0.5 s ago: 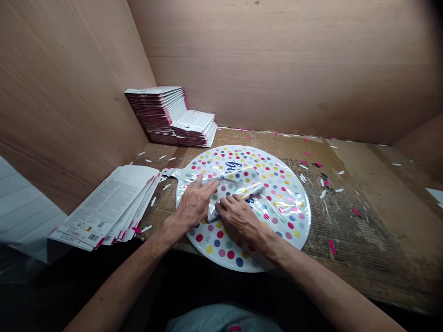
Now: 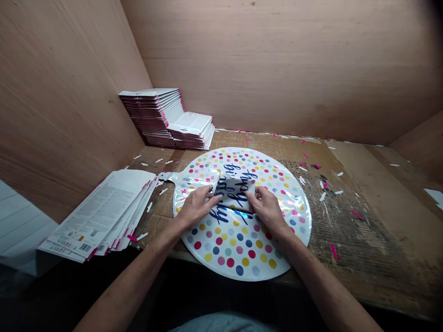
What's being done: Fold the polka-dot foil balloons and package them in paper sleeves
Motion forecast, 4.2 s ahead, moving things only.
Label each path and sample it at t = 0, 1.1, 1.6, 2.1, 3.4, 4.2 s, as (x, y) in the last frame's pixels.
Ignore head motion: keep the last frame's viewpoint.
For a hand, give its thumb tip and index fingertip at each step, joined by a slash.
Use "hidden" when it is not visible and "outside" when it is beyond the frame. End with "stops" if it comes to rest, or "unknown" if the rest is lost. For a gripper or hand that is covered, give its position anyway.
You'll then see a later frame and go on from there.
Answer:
polka-dot foil balloon: (234, 192) (219, 235) (239, 240) (242, 240) (244, 240) (251, 229)
white printed paper sleeve: (96, 213) (96, 213) (100, 213) (96, 213) (220, 192) (242, 180)
left hand: (216, 198)/(218, 191) (191, 198)/(188, 193) (125, 208)/(121, 209) (129, 193)/(125, 203) (216, 212)/(216, 217) (239, 207)/(230, 203)
right hand: (246, 191)/(250, 199) (216, 210)/(225, 219) (234, 215)/(238, 223) (241, 215)/(241, 223) (245, 214)/(250, 200) (259, 202)/(262, 206)

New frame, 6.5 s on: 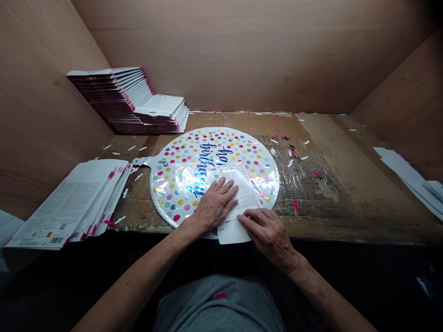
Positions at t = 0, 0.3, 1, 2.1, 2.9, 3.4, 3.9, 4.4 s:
white printed paper sleeve: (234, 205) (234, 206) (233, 198) (216, 173) (134, 101) (105, 71) stops
left hand: (237, 200)/(241, 191) (237, 204)/(242, 194) (237, 204)/(237, 201) (211, 185)/(210, 187) (103, 106)/(116, 113) (151, 173)/(144, 184) (153, 187)/(152, 196) (154, 165)/(157, 169)
right hand: (246, 222)/(238, 217) (240, 224)/(239, 224) (253, 245)/(249, 229) (218, 200)/(219, 196) (182, 221)/(187, 225) (169, 184)/(178, 194) unknown

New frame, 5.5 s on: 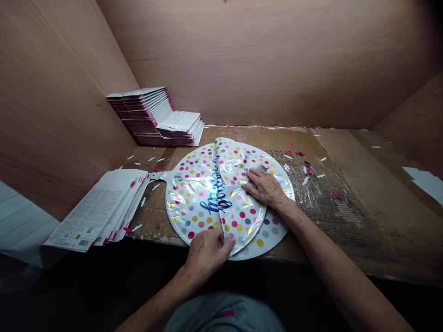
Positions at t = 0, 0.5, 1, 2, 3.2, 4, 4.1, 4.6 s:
polka-dot foil balloon: (239, 194) (245, 191) (244, 155) (239, 163) (218, 204) (208, 186) (208, 186) (205, 176)
left hand: (233, 237)/(220, 249) (239, 191)/(225, 204) (214, 171)/(214, 184) (227, 170)/(220, 159) (190, 217)/(197, 207) (183, 196)/(177, 189) (183, 194)/(178, 183) (186, 187)/(189, 178)
right hand: (242, 184)/(243, 174) (269, 225)/(268, 201) (244, 143)/(245, 148) (260, 177)/(250, 165) (234, 224)/(220, 209) (211, 180)/(219, 185) (213, 178)/(221, 187) (196, 197)/(195, 196)

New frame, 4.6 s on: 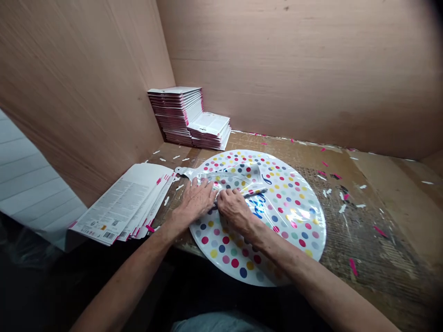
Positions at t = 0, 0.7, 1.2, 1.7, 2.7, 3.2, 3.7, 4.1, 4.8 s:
polka-dot foil balloon: (232, 183) (233, 185) (233, 194) (249, 235) (280, 269) (262, 252) (261, 234) (267, 220) (267, 229)
white printed paper sleeve: (116, 203) (116, 203) (116, 203) (116, 203) (247, 209) (244, 198) (251, 188) (247, 188) (267, 201)
left hand: (214, 192)/(217, 183) (219, 182)/(214, 179) (223, 184)/(215, 180) (184, 196)/(181, 191) (232, 218)/(235, 211) (233, 217)/(232, 219) (247, 215)/(243, 207) (248, 204)/(236, 196) (241, 204)/(278, 211)
right hand: (224, 205)/(221, 203) (247, 181)/(252, 187) (234, 187)/(237, 182) (242, 212)/(251, 221) (271, 236)/(279, 248) (259, 226)/(263, 226) (269, 208)/(271, 212) (264, 237)/(278, 209) (254, 230)/(243, 219)

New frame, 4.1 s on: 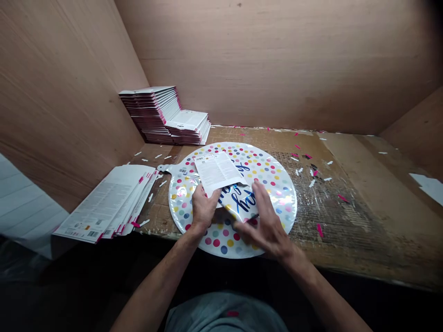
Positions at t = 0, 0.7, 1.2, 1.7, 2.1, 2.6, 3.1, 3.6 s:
polka-dot foil balloon: (239, 200) (242, 209) hidden hidden hidden hidden hidden hidden
white printed paper sleeve: (217, 173) (232, 182) (248, 195) (255, 218) (257, 215) (259, 213) (259, 208) (256, 205)
left hand: (223, 189)/(214, 184) (214, 189)/(250, 191) (231, 196)/(226, 197) (255, 221)/(261, 209) (258, 221)/(265, 209) (257, 251)/(253, 236) (249, 235)/(245, 233) (253, 230)/(248, 231)
right hand: (237, 216)/(248, 189) (230, 211)/(221, 204) (246, 251)/(235, 237) (263, 236)/(257, 233) (257, 234)/(262, 235) (271, 260)/(264, 246) (267, 234)/(272, 238) (265, 236)/(265, 229)

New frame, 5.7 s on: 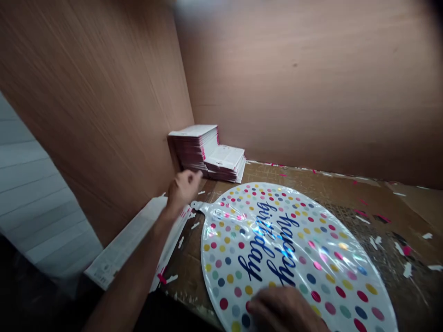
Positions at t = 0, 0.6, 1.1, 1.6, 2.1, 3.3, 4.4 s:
polka-dot foil balloon: (284, 254) (291, 266) (290, 265) (263, 251) (290, 255) (307, 219) (290, 215)
left hand: (201, 178)/(195, 187) (214, 255)/(210, 260) (211, 219)/(213, 221) (234, 229)/(228, 216) (294, 291)/(273, 260) (269, 229)/(263, 238) (279, 218)/(263, 201)
right hand: (254, 292)/(265, 312) (200, 226)/(200, 223) (219, 214)/(221, 225) (274, 221)/(283, 233) (309, 251)/(308, 233) (317, 191)/(321, 193) (332, 237)/(321, 235)

